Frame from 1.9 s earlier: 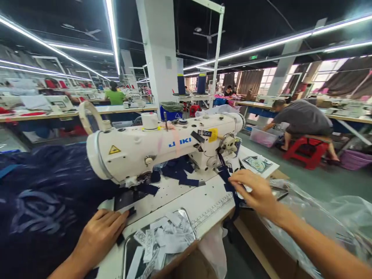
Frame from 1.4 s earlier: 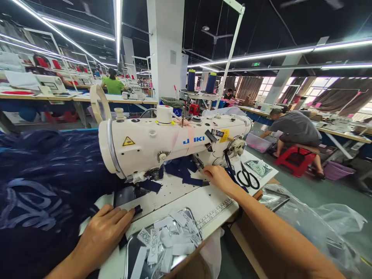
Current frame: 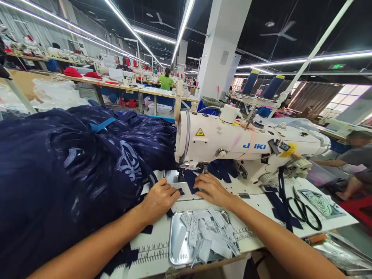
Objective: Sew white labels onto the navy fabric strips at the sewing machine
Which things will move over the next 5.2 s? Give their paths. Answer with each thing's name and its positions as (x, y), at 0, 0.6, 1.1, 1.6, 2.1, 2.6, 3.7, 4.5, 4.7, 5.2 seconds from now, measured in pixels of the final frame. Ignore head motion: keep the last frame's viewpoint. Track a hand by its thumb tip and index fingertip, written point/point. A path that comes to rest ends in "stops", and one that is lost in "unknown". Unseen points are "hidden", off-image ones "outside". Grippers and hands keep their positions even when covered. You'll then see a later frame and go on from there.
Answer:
navy fabric strip: (178, 192) (177, 193) (177, 191) (179, 194) (182, 194) (183, 192) (181, 190) (180, 185) (182, 183) (181, 180)
small navy fabric tab: (194, 188) (201, 181) (183, 188) (183, 190) (184, 190) (184, 195) (183, 191) (181, 178) stops
left hand: (177, 191)/(174, 198) (176, 193)/(173, 200) (174, 194)/(174, 198) (178, 196)/(175, 201) (179, 197)/(176, 203) (180, 199)/(178, 205) (177, 194)/(175, 199) (176, 193)/(179, 197) (178, 191)/(182, 195) (179, 189)/(183, 192)
right hand: (196, 193)/(195, 189) (206, 183)/(204, 188) (186, 185)/(187, 190) (186, 186)/(187, 190) (187, 189)/(186, 194) (186, 187)/(188, 192) (186, 189)/(184, 193) (193, 186)/(183, 183) (194, 185)/(183, 180) (194, 183)/(183, 178)

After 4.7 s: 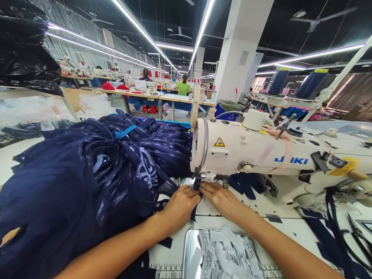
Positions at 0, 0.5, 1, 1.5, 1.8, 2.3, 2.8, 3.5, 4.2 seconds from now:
navy fabric strip: (198, 194) (197, 190) (199, 188) (192, 188) (193, 188) (194, 188) (193, 183) stops
left hand: (193, 202)/(198, 207) (194, 200)/(199, 203) (194, 194)/(199, 200) (181, 191)/(185, 190) (186, 190)/(192, 189) (188, 194)/(195, 195) (181, 197)/(196, 194) (181, 190)/(196, 189) (184, 187)/(190, 180)
right hand: (211, 197)/(198, 190) (211, 195)/(199, 187) (210, 192)/(199, 184) (205, 196)/(200, 189) (202, 199)/(196, 194) (205, 198)/(196, 196) (206, 198)/(197, 193) (203, 198)/(198, 188) (206, 199)/(207, 193)

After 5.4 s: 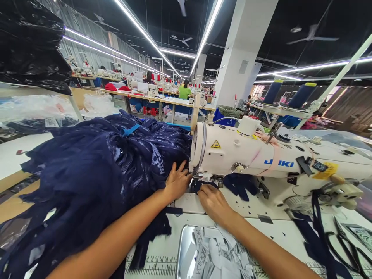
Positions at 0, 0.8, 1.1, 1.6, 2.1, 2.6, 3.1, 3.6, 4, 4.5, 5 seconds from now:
navy fabric strip: (193, 186) (163, 185) hidden hidden hidden hidden hidden hidden hidden hidden hidden
navy fabric strip: hidden (168, 220) (168, 220) (150, 210) (179, 206) (187, 191) (198, 202) (191, 193) (192, 199) (194, 197) (202, 186)
white label: hidden hidden hidden hidden hidden hidden (233, 209) (197, 204) (194, 200) (197, 202) (203, 184)
left hand: (187, 180)/(189, 180) (146, 171)/(157, 169) (135, 177)/(153, 174) (118, 217)/(116, 227) (183, 214)/(178, 222) (190, 197)/(189, 203) (202, 206)/(201, 210) (205, 206)/(200, 207) (202, 202)/(199, 202) (205, 208)/(200, 207) (199, 190)/(197, 197)
right hand: (204, 195)/(200, 199) (209, 191)/(210, 193) (209, 193)/(208, 195) (185, 205)/(177, 200) (175, 187)/(174, 189) (220, 222)/(225, 221) (234, 210)/(234, 214) (204, 199)/(204, 202) (201, 195)/(201, 200) (199, 199)/(201, 202) (241, 188)/(241, 187)

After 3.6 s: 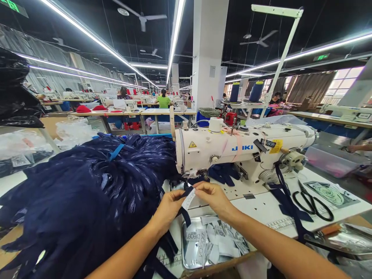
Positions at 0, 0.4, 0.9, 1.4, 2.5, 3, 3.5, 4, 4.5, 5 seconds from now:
navy fabric strip: (185, 194) (187, 199) (189, 196) (194, 185) (186, 198) (188, 199) (189, 197) (189, 199) (185, 203) (190, 194)
white label: (189, 198) (187, 196) (190, 198) (193, 182) (180, 190) (181, 192) (181, 190) (182, 192) (182, 196) hidden
small navy fabric tab: hidden hidden hidden (225, 178) (189, 191) (191, 190) (189, 192) (189, 196) (188, 196) (187, 187)
left hand: (195, 198)/(193, 201) (193, 195)/(192, 197) (196, 200)/(193, 201) (190, 187)/(189, 194) (183, 201)/(179, 205) (183, 202)/(180, 205) (185, 198)/(182, 203) (185, 201)/(183, 205) (181, 205)/(179, 209) (188, 202)/(190, 206)
right hand: (194, 192)/(195, 196) (192, 191)/(193, 195) (191, 195)/(193, 197) (226, 178)/(227, 177) (196, 194)/(194, 196) (196, 197)/(196, 201) (191, 192)/(192, 198) (191, 194)/(190, 198) (194, 204)/(189, 204) (198, 194)/(190, 193)

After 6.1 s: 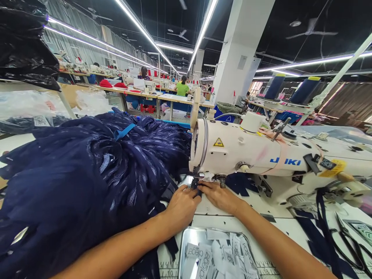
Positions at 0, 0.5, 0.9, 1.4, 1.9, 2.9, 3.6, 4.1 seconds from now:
navy fabric strip: (198, 191) (199, 189) (197, 187) (193, 186) (192, 186) (189, 188) (193, 184) (192, 183)
left hand: (195, 203)/(197, 204) (196, 198)/(198, 200) (188, 203)/(198, 193) (187, 193)/(195, 188) (187, 200)/(189, 201) (177, 198)/(186, 188) (182, 197)/(193, 190) (183, 201)/(195, 192)
right hand: (206, 192)/(197, 189) (207, 189)/(197, 186) (205, 191)/(197, 186) (200, 199)/(194, 191) (204, 197)/(196, 195) (204, 198)/(197, 197) (203, 198)/(197, 195) (203, 198)/(195, 193)

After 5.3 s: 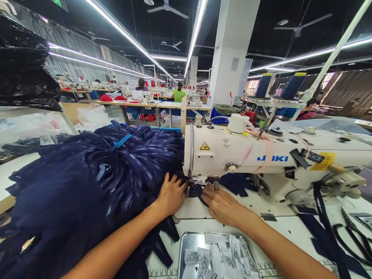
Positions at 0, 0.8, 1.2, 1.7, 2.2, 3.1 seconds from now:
navy fabric strip: (191, 190) (191, 191) (190, 190) (157, 190) hidden hidden
navy fabric strip: hidden hidden hidden (172, 217) (172, 217) (133, 220)
left hand: (183, 191)/(188, 185) (186, 187)/(187, 185) (185, 187)/(187, 185) (145, 176)/(148, 176) (139, 209)/(138, 210) (85, 223)/(82, 234)
right hand: (208, 204)/(204, 202) (204, 200)/(201, 202) (206, 196)/(202, 198) (209, 196)/(209, 197) (209, 199)/(209, 198) (155, 220)/(161, 219)

